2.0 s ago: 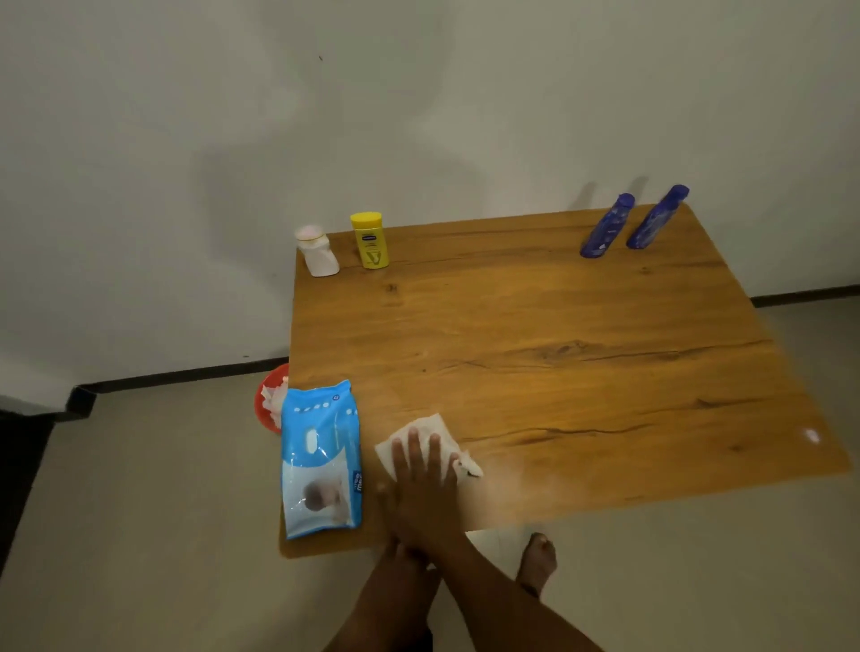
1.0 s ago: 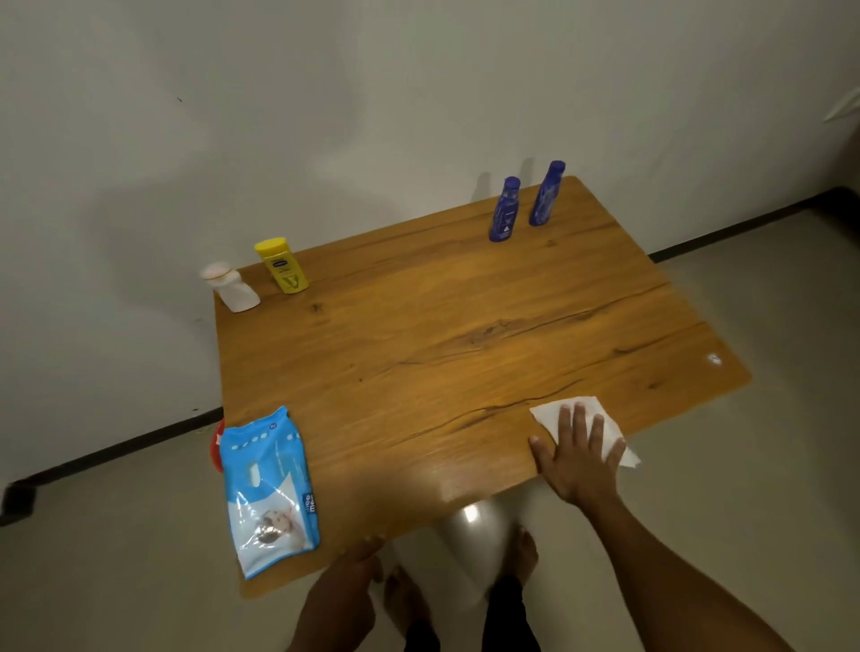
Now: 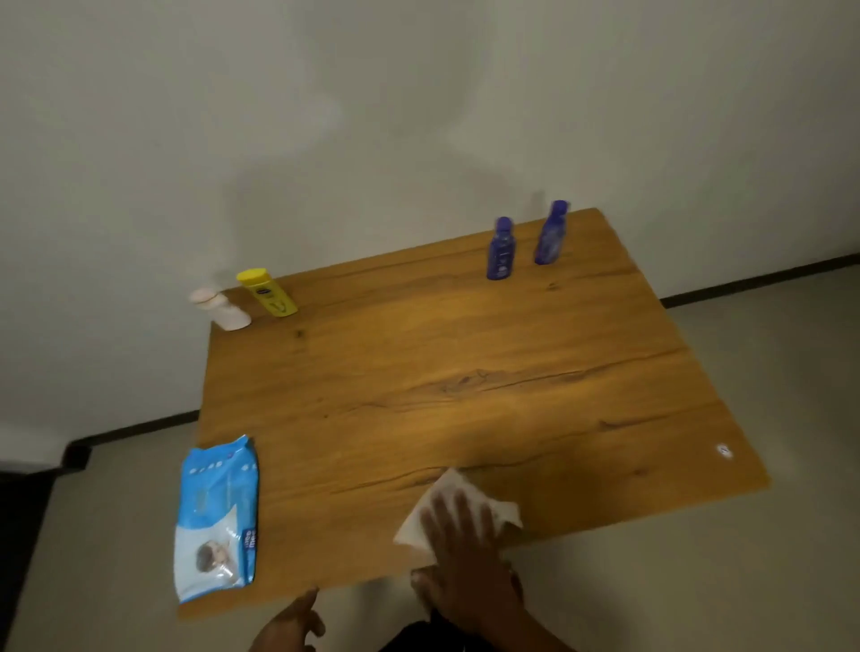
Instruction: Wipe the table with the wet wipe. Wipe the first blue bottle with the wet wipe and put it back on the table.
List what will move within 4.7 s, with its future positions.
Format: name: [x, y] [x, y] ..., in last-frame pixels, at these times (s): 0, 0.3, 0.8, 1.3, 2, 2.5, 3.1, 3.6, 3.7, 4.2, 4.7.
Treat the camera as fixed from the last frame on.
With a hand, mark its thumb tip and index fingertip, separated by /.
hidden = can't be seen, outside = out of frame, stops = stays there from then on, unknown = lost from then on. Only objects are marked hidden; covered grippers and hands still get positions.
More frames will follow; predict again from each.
white wet wipe: [453, 509] [358, 477] [407, 434] [468, 381] [562, 314] [598, 272] [364, 263] [354, 305] [347, 340] [362, 301] [381, 294]
blue Nivea lotion bottle: [501, 251] [501, 251] [501, 251] [501, 251] [481, 256] [475, 263] [436, 296] [391, 334] [369, 314] [387, 303] [379, 314]
left hand: [307, 592]/[314, 615] outside unknown
right hand: [424, 570]/[435, 506] [353, 541]/[346, 496] unknown

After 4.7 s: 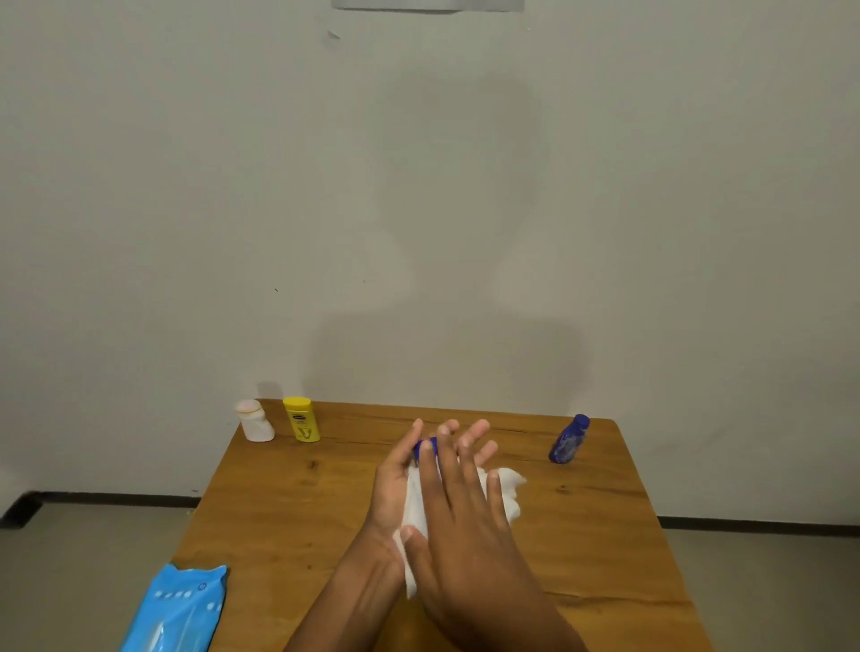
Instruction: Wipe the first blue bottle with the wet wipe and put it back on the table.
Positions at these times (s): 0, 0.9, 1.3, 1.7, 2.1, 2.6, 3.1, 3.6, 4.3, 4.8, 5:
white wet wipe: [450, 511] [444, 475] [476, 455] [484, 446] [474, 476] [463, 500] [468, 502] [447, 453] [447, 465] [456, 484] [450, 563]
blue Nivea lotion bottle: [430, 504] [444, 488] [471, 503] [492, 527] [471, 515] [437, 512] [430, 531] [434, 527] [434, 500] [430, 510] [409, 488]
left hand: [429, 425]/[468, 429] [372, 401]/[429, 406] [447, 461]/[453, 427] [464, 472]/[473, 442] [455, 468]/[457, 440] [436, 453]/[446, 431] [445, 466]/[457, 443] [433, 456]/[459, 456] [438, 438]/[448, 424] [431, 447]/[432, 438] [398, 432]/[400, 429]
right hand: [402, 529]/[430, 434] [429, 540]/[404, 510] [444, 497]/[443, 453] [474, 478]/[475, 453] [475, 511]/[460, 473] [452, 513]/[443, 491] [465, 504]/[457, 493] [448, 474]/[437, 449] [433, 485]/[429, 458] [443, 489]/[443, 484] [443, 521]/[442, 512]

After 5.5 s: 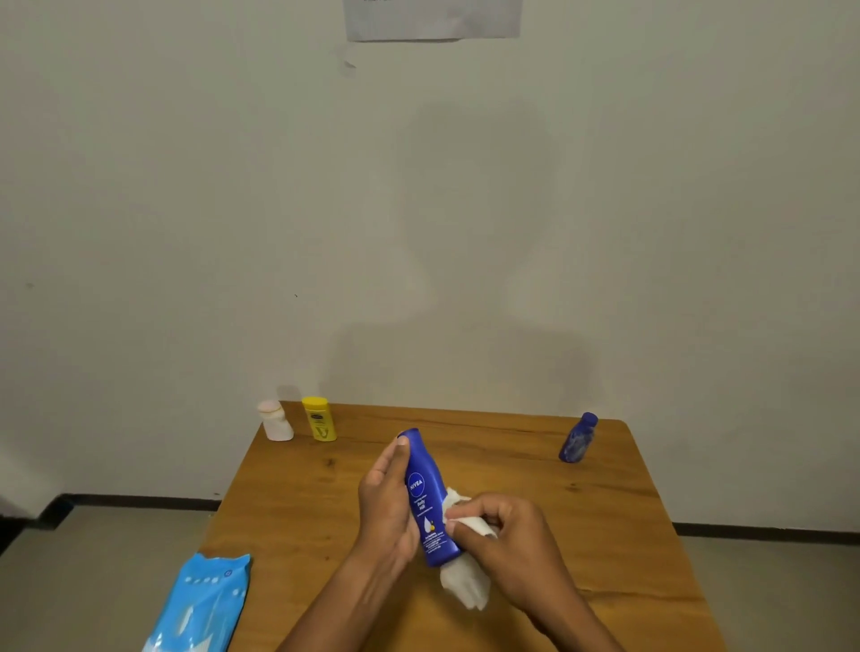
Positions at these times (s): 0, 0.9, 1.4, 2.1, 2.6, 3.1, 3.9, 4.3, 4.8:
white wet wipe: [465, 554] [491, 455] [391, 549] [360, 573] [468, 370] [391, 510] [440, 460] [393, 499] [418, 440]
blue Nivea lotion bottle: [427, 499] [424, 492] [373, 497] [360, 489] [374, 485] [396, 483] [379, 465] [395, 461] [421, 487]
left hand: [411, 444]/[413, 445] [397, 433]/[426, 442] [353, 448]/[377, 445] [342, 429]/[366, 437] [378, 424]/[398, 439] [378, 426]/[409, 442] [347, 408]/[386, 417] [367, 413]/[397, 426] [417, 432]/[430, 439]
right hand: [447, 525]/[449, 516] [490, 407]/[475, 395] [407, 556]/[382, 548] [374, 560]/[336, 583] [474, 378]/[472, 351] [394, 545]/[388, 515] [452, 452]/[430, 424] [418, 537]/[396, 504] [437, 456]/[425, 427]

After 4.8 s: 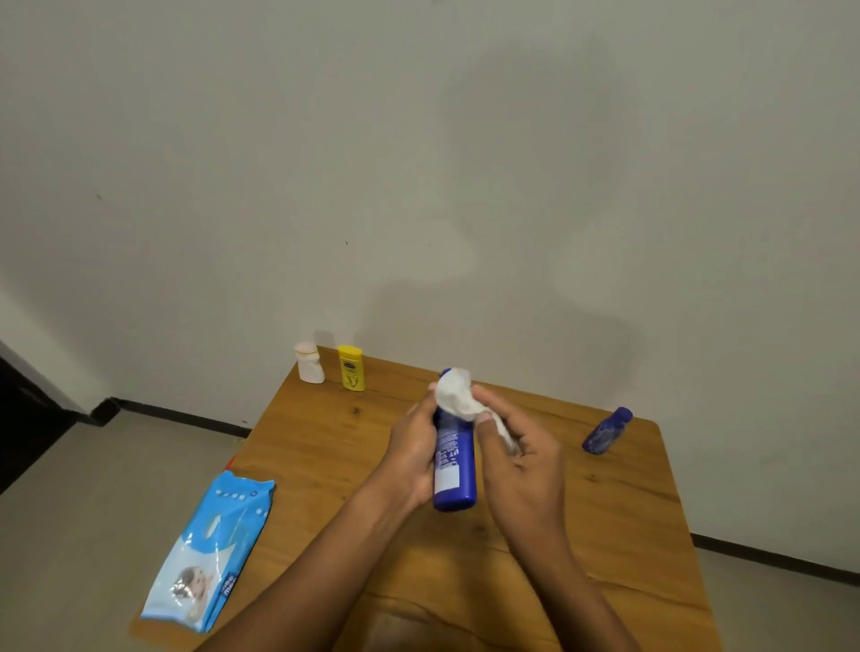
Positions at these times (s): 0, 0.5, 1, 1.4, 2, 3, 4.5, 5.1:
white wet wipe: [465, 401] [466, 440] [402, 492] [400, 391] [405, 377] [422, 453] [436, 458] [482, 454]
blue Nivea lotion bottle: [454, 446] [431, 451] [400, 428] [416, 442] [407, 437] [361, 418] [443, 440] [462, 432]
left hand: [459, 393]/[470, 402] [440, 395]/[464, 398] [399, 363]/[440, 356] [428, 370]/[454, 374] [412, 353]/[456, 349] [338, 375]/[360, 382] [461, 372]/[482, 383] [450, 373]/[468, 384]
right hand: [481, 420]/[474, 389] [485, 452]/[485, 408] [426, 501]/[409, 481] [434, 418]/[428, 368] [419, 418]/[410, 366] [462, 468]/[439, 455] [463, 447]/[447, 441] [500, 440]/[491, 442]

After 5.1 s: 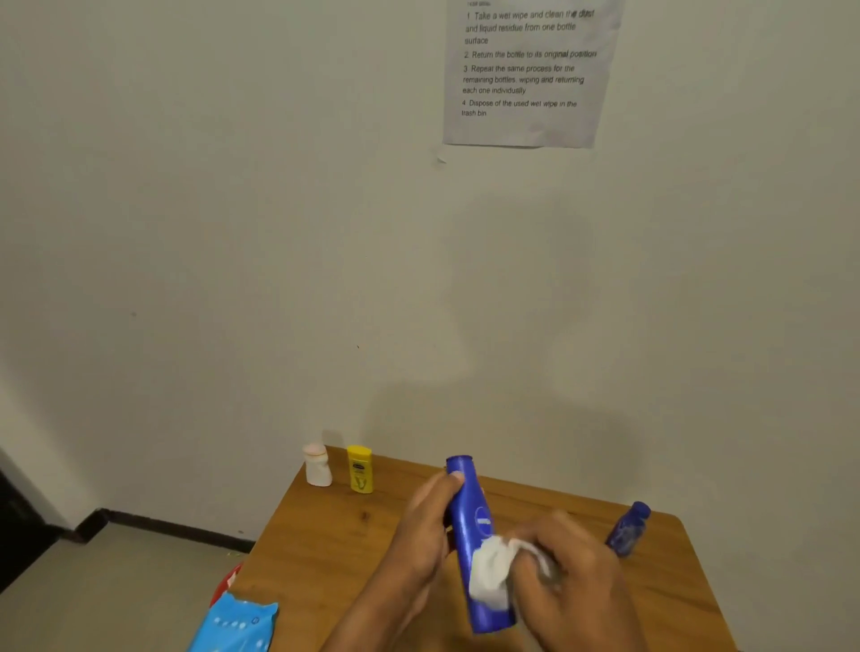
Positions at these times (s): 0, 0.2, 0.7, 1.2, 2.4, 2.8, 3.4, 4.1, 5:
white wet wipe: [501, 570] [501, 499] [523, 520] [505, 554] [569, 555] [499, 506] [456, 508] [465, 478] [495, 485]
blue Nivea lotion bottle: [478, 544] [524, 570] [478, 524] hidden [489, 542] [483, 586] [467, 568] [454, 569] [466, 540]
left hand: [463, 482]/[481, 492] [508, 496]/[529, 484] [472, 496]/[479, 470] [503, 559]/[524, 549] [521, 552]/[515, 538] [501, 536]/[507, 547] [460, 521]/[473, 525] [450, 492]/[466, 513] [495, 533]/[468, 532]
right hand: [518, 554]/[510, 557] [519, 485]/[502, 472] [539, 521]/[523, 502] [502, 553]/[507, 519] [561, 547]/[559, 519] [500, 533]/[500, 476] [467, 546]/[471, 487] [474, 492]/[464, 469] [484, 492]/[489, 470]

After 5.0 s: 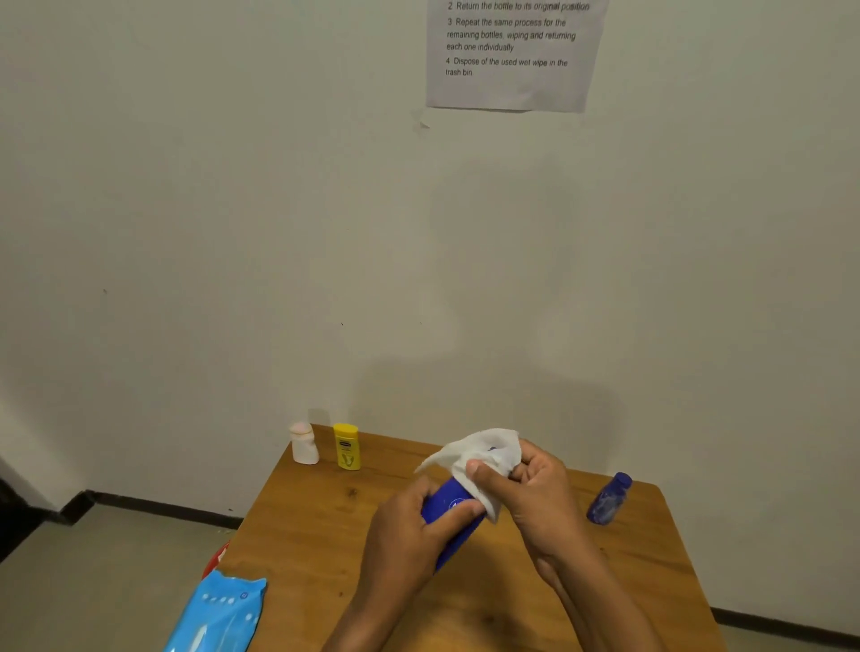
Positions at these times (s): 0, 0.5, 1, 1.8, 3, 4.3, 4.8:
white wet wipe: [481, 460] [520, 511] [490, 485] [449, 509] [562, 572] [657, 572] [662, 583]
blue Nivea lotion bottle: [451, 514] [446, 527] [437, 526] [429, 485] [484, 480] [545, 493] [545, 497]
left hand: [481, 506]/[454, 505] [467, 518]/[440, 521] [437, 486]/[460, 510] [418, 452]/[468, 464] [504, 485]/[490, 464] [547, 506]/[543, 486] [547, 513]/[530, 475]
right hand: [470, 467]/[475, 445] [517, 492]/[522, 466] [497, 480]/[475, 458] [441, 556]/[428, 505] [579, 591]/[584, 567] [677, 573]/[659, 555] [682, 584]/[665, 564]

